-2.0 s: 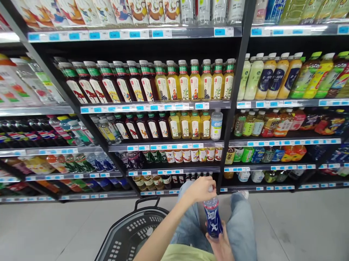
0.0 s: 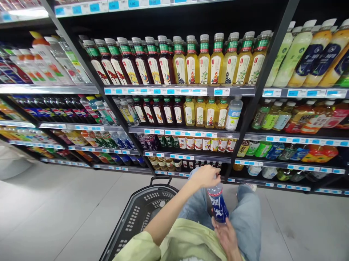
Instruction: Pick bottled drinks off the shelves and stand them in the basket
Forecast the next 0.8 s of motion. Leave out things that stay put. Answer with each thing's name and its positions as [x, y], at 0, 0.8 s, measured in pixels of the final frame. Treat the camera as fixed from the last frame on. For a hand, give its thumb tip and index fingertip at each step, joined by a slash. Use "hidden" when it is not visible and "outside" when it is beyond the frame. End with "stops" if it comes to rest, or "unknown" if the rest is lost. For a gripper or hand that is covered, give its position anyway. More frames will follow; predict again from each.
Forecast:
left hand: [219, 177]/[217, 178] [225, 186]/[221, 183]
right hand: [226, 215]/[218, 215] [226, 213]/[211, 226]

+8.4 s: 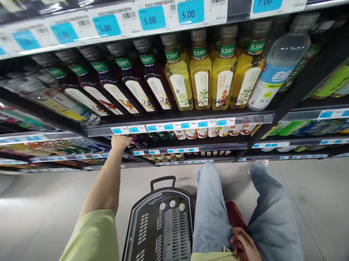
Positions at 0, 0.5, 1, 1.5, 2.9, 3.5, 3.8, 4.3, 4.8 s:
green-label drink bottle with white cap: hidden hidden hidden [160, 152] [243, 229] [258, 229] [257, 227] [254, 222] [245, 230]
left hand: [134, 133]/[126, 132] [164, 130]/[161, 125] [173, 130]/[170, 125] [169, 148]/[163, 147] [257, 208]/[241, 195] [281, 214]/[258, 197] [279, 209]/[256, 193] [265, 205]/[250, 197] [246, 221]/[232, 218]
right hand: [235, 230]/[232, 231] [235, 229]/[232, 232] [235, 228]/[232, 229] [240, 228]/[233, 227] [255, 251]/[243, 222] [270, 232]/outside [268, 232]/outside [251, 247]/[256, 223] [250, 259]/[248, 219]

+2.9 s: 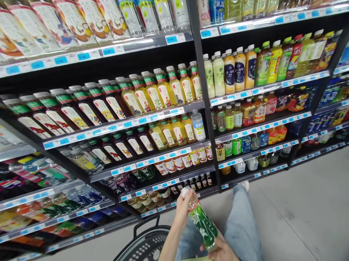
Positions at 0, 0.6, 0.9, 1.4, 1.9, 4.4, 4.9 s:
green-label drink bottle with white cap: [201, 221] [207, 217] [207, 216] [208, 216] [204, 224] outside outside
left hand: [193, 189]/[193, 192] [204, 189]/[200, 188] [205, 187]/[200, 187] [203, 191]/[198, 191] [193, 205]/[187, 208] [151, 207]/[151, 207] [149, 167]/[149, 163]
right hand: [212, 240]/[209, 226] [223, 222]/[213, 253] [222, 223]/[213, 252] [210, 238]/[217, 222] [209, 248]/[213, 222] [211, 235]/[215, 248] [210, 235]/[215, 249]

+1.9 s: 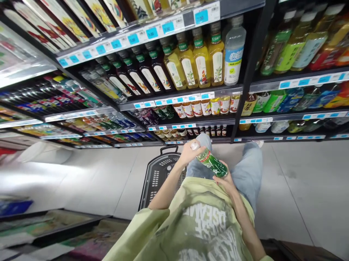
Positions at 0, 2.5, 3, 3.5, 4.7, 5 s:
green-label drink bottle with white cap: [210, 161] [181, 177] stops
green-label drink bottle with white cap: hidden hidden hidden hidden [209, 157] [217, 160]
left hand: [205, 147]/[199, 148] [167, 138]/[167, 139] [164, 106]/[163, 102] [164, 108]/[163, 106] [202, 141]/[199, 143] [212, 141]/[208, 145]
right hand: [212, 177]/[218, 162] [214, 169]/[215, 176] [214, 169]/[215, 176] [214, 168]/[215, 176] [223, 165]/[217, 161] [229, 164]/[219, 172]

